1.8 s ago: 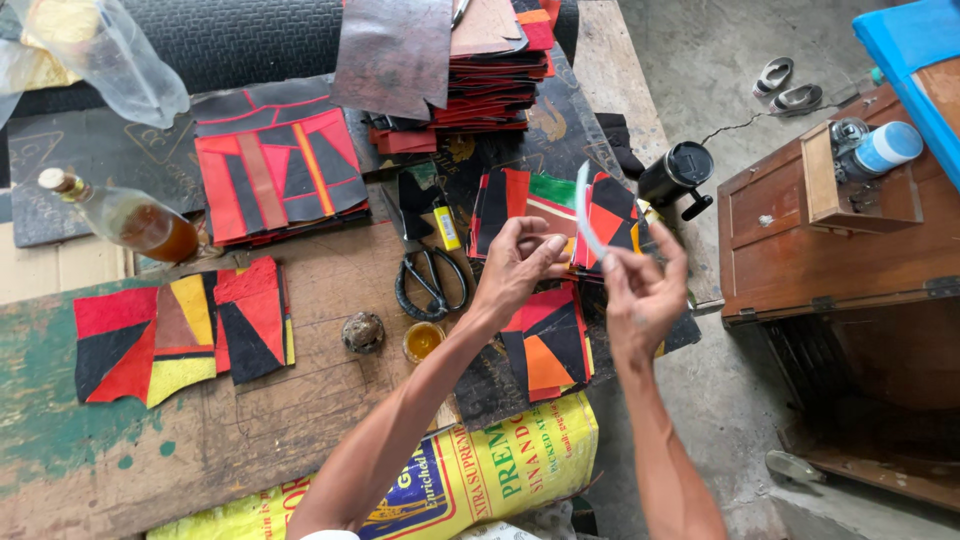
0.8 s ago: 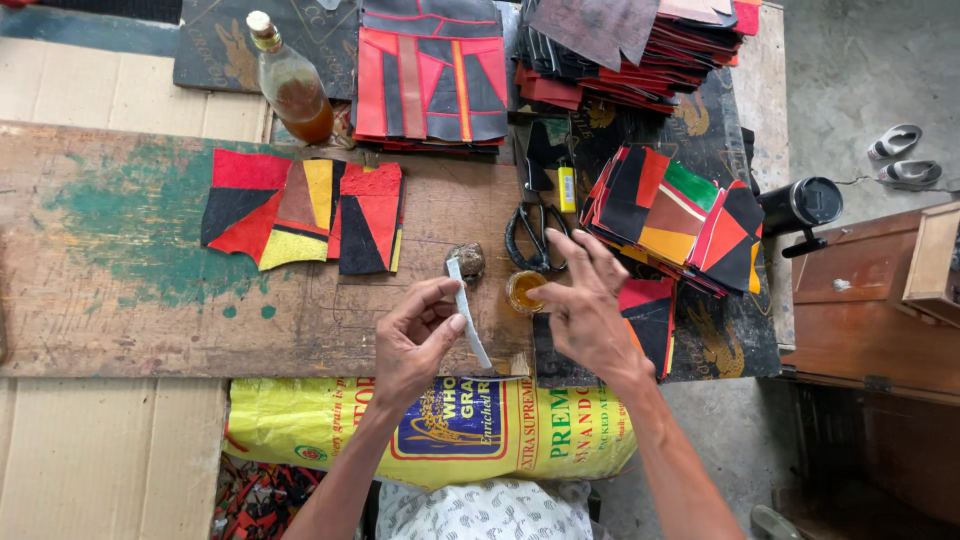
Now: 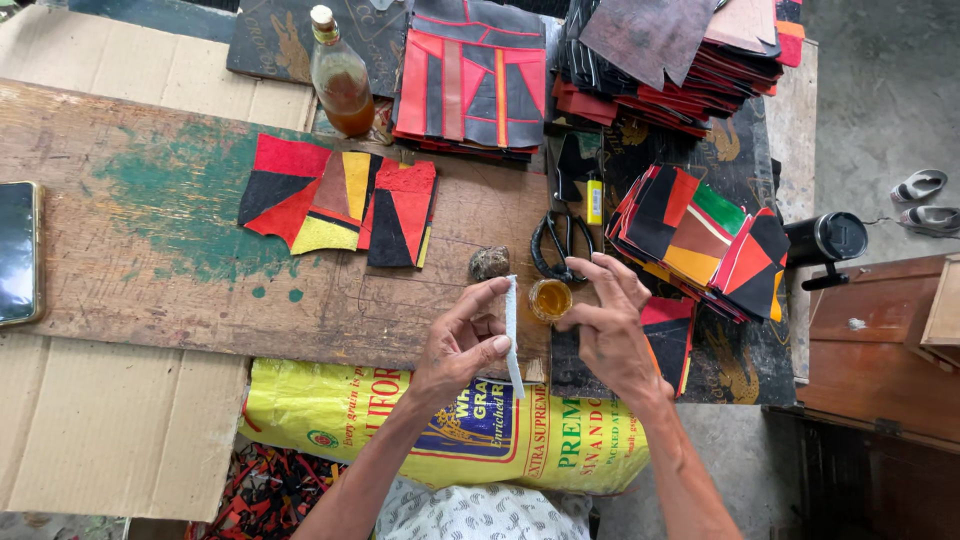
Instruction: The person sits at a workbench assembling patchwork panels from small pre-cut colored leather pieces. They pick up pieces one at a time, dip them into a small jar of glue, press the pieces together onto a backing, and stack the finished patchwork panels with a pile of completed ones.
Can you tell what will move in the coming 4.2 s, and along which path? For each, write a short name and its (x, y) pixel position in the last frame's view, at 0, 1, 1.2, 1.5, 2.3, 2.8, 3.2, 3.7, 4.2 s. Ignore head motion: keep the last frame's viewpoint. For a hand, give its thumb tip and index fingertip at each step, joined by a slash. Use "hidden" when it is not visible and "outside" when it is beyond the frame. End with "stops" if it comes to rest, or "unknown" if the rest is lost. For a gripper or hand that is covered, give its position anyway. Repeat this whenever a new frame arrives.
narrow pale gray leather strip: (511, 336) (541, 334) (543, 334) (552, 340) (545, 326) (547, 327) (544, 323) (521, 303) (520, 304)
left hand: (509, 343)/(508, 284) (540, 340)/(541, 274) (542, 341)/(543, 274) (549, 354)/(552, 282) (543, 336)/(540, 262) (546, 339)/(543, 264) (545, 334)/(539, 260) (514, 310)/(511, 260) (511, 325)/(517, 267)
right hand: (585, 320)/(563, 321) (555, 343)/(550, 310) (570, 351)/(568, 312) (568, 344)/(567, 284) (575, 374)/(560, 342) (561, 364)/(557, 322) (564, 375)/(557, 340) (567, 331)/(559, 319) (577, 326)/(559, 314)

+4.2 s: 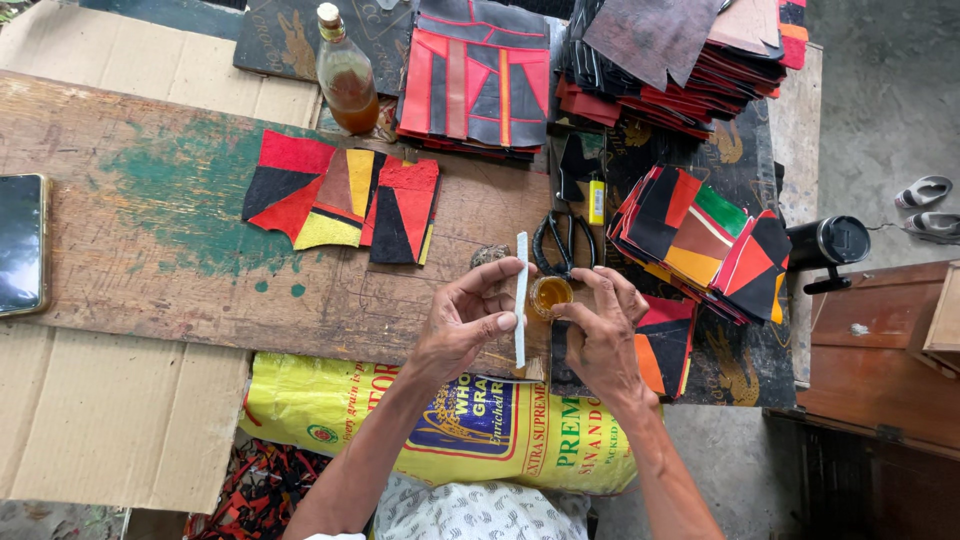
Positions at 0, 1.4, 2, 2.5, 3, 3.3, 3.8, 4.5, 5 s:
narrow pale gray leather strip: (521, 300) (519, 273) (476, 261) (466, 281) (474, 285) (475, 277) (498, 268) (543, 329) (525, 344)
left hand: (511, 320)/(518, 263) (527, 313)/(511, 238) (496, 307)/(459, 233) (472, 322)/(444, 252) (480, 324)/(462, 262) (485, 317)/(470, 263) (524, 302)/(482, 254) (539, 351)/(559, 282) (530, 338)/(540, 305)
right hand: (577, 324)/(559, 311) (543, 364)/(548, 336) (567, 333)/(562, 312) (574, 320)/(550, 301) (580, 327)/(550, 307) (587, 329)/(560, 327) (540, 319)/(582, 275) (571, 330)/(604, 234) (580, 312)/(608, 265)

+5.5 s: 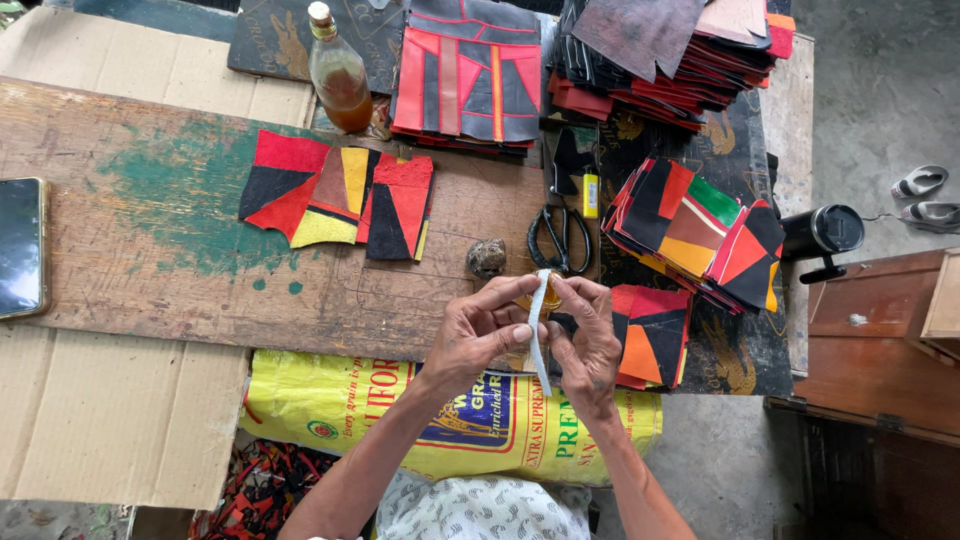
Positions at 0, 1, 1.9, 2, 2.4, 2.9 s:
left hand: (528, 333)/(539, 282) (533, 332)/(538, 270) (534, 340)/(536, 263) (534, 341)/(534, 262) (534, 343)/(533, 258) (535, 339)/(531, 255)
right hand: (550, 328)/(554, 281) (560, 334)/(546, 305) (558, 347)/(541, 313) (561, 351)/(540, 320) (553, 345)/(543, 310) (565, 348)/(543, 326)

